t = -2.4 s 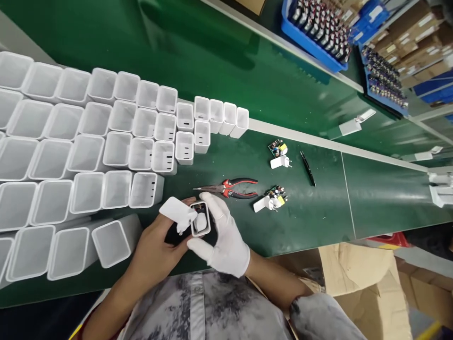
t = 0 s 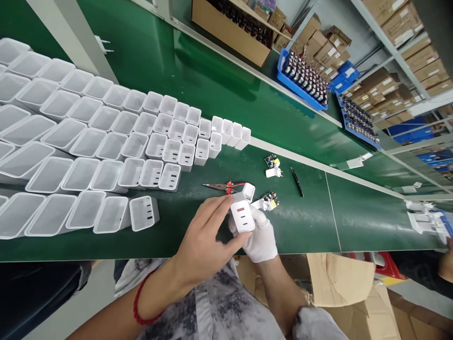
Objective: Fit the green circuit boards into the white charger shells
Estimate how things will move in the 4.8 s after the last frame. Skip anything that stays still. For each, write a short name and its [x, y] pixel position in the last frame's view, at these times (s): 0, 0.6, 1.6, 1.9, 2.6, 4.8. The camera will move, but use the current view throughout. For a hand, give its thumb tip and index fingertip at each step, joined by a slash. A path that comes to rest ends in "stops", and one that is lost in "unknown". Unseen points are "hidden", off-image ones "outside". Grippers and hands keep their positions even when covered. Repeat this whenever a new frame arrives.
white charger shell with circuit board and plug cap: [242, 215] [266, 173] [347, 153] stops
white charger shell: [244, 138] [244, 138] [244, 138] [244, 138] [245, 135] [218, 212]
green circuit board with plug cap: [272, 161] [272, 161] [272, 161] [272, 161] [310, 151] [218, 209]
left hand: [242, 224]/[240, 200] [224, 223]/[225, 203] [214, 214]/[219, 209] [216, 216]/[220, 210] [250, 156]/[254, 144] [205, 217]/[211, 194]
right hand: [247, 204]/[235, 202] [270, 176]/[272, 164] [287, 159]/[284, 152] [276, 157]/[280, 161] [301, 157]/[307, 139] [216, 224]/[215, 206]

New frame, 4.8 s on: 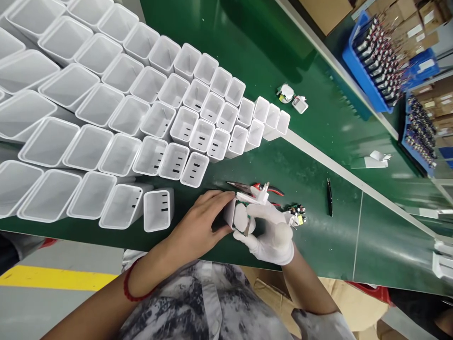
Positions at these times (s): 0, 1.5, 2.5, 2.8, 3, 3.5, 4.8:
white charger shell: [237, 215] [236, 214] [240, 218] [240, 218] [243, 222] [244, 229] [245, 232]
green circuit board with plug cap: [285, 94] [285, 94] [333, 134] [323, 145] [299, 159] stops
left hand: [224, 220]/[236, 197] [226, 221]/[238, 197] [239, 209]/[245, 197] [237, 203]/[243, 200] [234, 212]/[234, 213] [233, 222]/[240, 205] [231, 220]/[241, 208]
right hand: [236, 235]/[241, 216] [247, 234]/[292, 224] [330, 136]/[340, 125] [313, 149]/[321, 135] [295, 169]/[305, 150] [241, 224]/[231, 207] [245, 226]/[239, 203]

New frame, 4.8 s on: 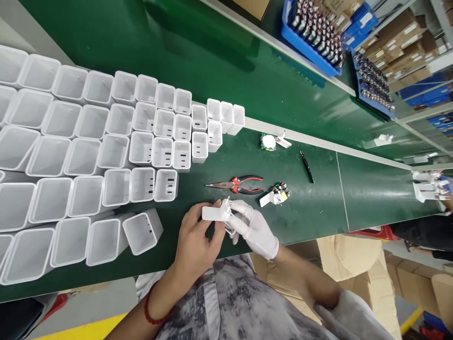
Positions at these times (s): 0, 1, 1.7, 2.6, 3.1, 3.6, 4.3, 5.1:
white charger shell: [229, 225] [281, 186] [279, 100] [314, 113] stops
white charger shell: [238, 117] [238, 117] [238, 117] [260, 160] [220, 222] stops
green circuit board with plug cap: [268, 142] [268, 142] [268, 142] [315, 152] [236, 227] [221, 226] [219, 222] [219, 222]
left hand: [217, 219]/[224, 205] [231, 215]/[235, 209] [242, 197]/[248, 186] [267, 175]/[266, 175] [225, 231]/[214, 202] stops
right hand: [229, 220]/[221, 201] [298, 171]/[273, 164] [278, 96]/[291, 86] [329, 166]/[312, 139] [243, 241]/[233, 215] [228, 232]/[234, 227] [224, 228]/[231, 223] [227, 224]/[231, 223]

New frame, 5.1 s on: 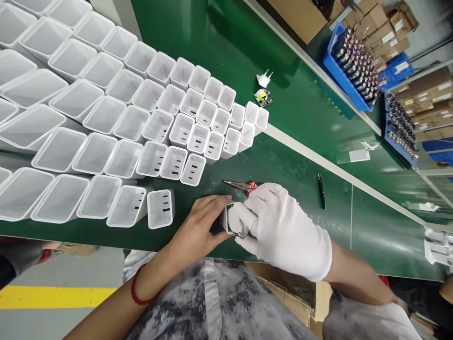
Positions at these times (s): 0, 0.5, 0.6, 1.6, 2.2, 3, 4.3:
white charger shell: [232, 218] [229, 218] [230, 218] [233, 222] [232, 223] [234, 221] [333, 151]
left hand: [232, 229]/[234, 201] [230, 226]/[233, 202] [232, 228]/[234, 202] [227, 209]/[237, 199] [225, 209]/[233, 198] [225, 209]/[232, 198] [253, 217]/[256, 207]
right hand: [242, 223]/[246, 223] [236, 227]/[236, 212] [235, 238]/[235, 204] unknown

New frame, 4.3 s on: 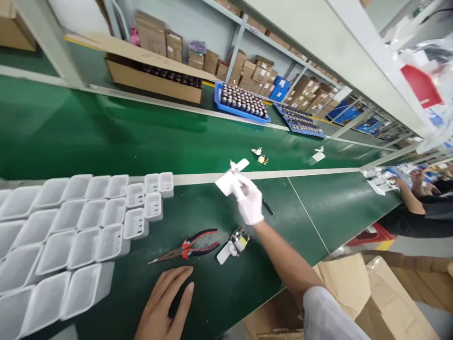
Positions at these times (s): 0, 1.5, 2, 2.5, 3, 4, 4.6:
white charger shell: [226, 183] [315, 159] stops
green circuit board with plug cap: [263, 160] [265, 164] [213, 235] [187, 273] [172, 289] [170, 295] [166, 298]
white charger shell: hidden hidden [144, 329] [137, 319] [146, 305] stops
left hand: [190, 286]/[194, 268] [149, 293]/[146, 274] outside [156, 328]/[119, 306] [143, 323]/[133, 282] [140, 324]/[135, 281] [139, 326]/[137, 281]
right hand: [234, 182]/[231, 173] [260, 167]/[258, 157] [198, 262]/[197, 202] [147, 339]/[189, 220] outside/[169, 241] [144, 334]/[155, 256] [144, 335]/[148, 262]

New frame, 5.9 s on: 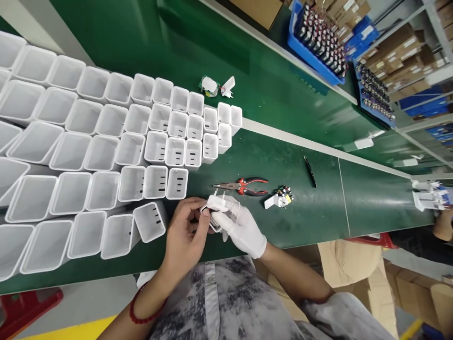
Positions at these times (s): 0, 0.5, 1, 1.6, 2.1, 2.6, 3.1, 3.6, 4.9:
white charger shell: [212, 217] [213, 215] [214, 215] [240, 198] [316, 111] [332, 119] stops
green circuit board with plug cap: [209, 86] [209, 86] [209, 86] [209, 86] [209, 86] [209, 86] [305, 115] [280, 217] [224, 219]
white charger shell: [224, 136] [224, 136] [224, 136] [224, 136] [224, 136] [227, 136] [225, 210] hidden [220, 218]
left hand: [208, 211]/[209, 207] [209, 210]/[208, 204] [209, 211]/[208, 206] [225, 219]/[224, 196] [231, 170]/[231, 154] [237, 147]/[227, 148] [231, 225]/[234, 223] unknown
right hand: [213, 214]/[205, 200] [213, 213]/[205, 200] [211, 208]/[205, 202] [235, 202]/[234, 193] [308, 109]/[312, 105] [284, 123]/[290, 104] [288, 126]/[294, 111] [282, 225]/[272, 191] [233, 227]/[224, 222]

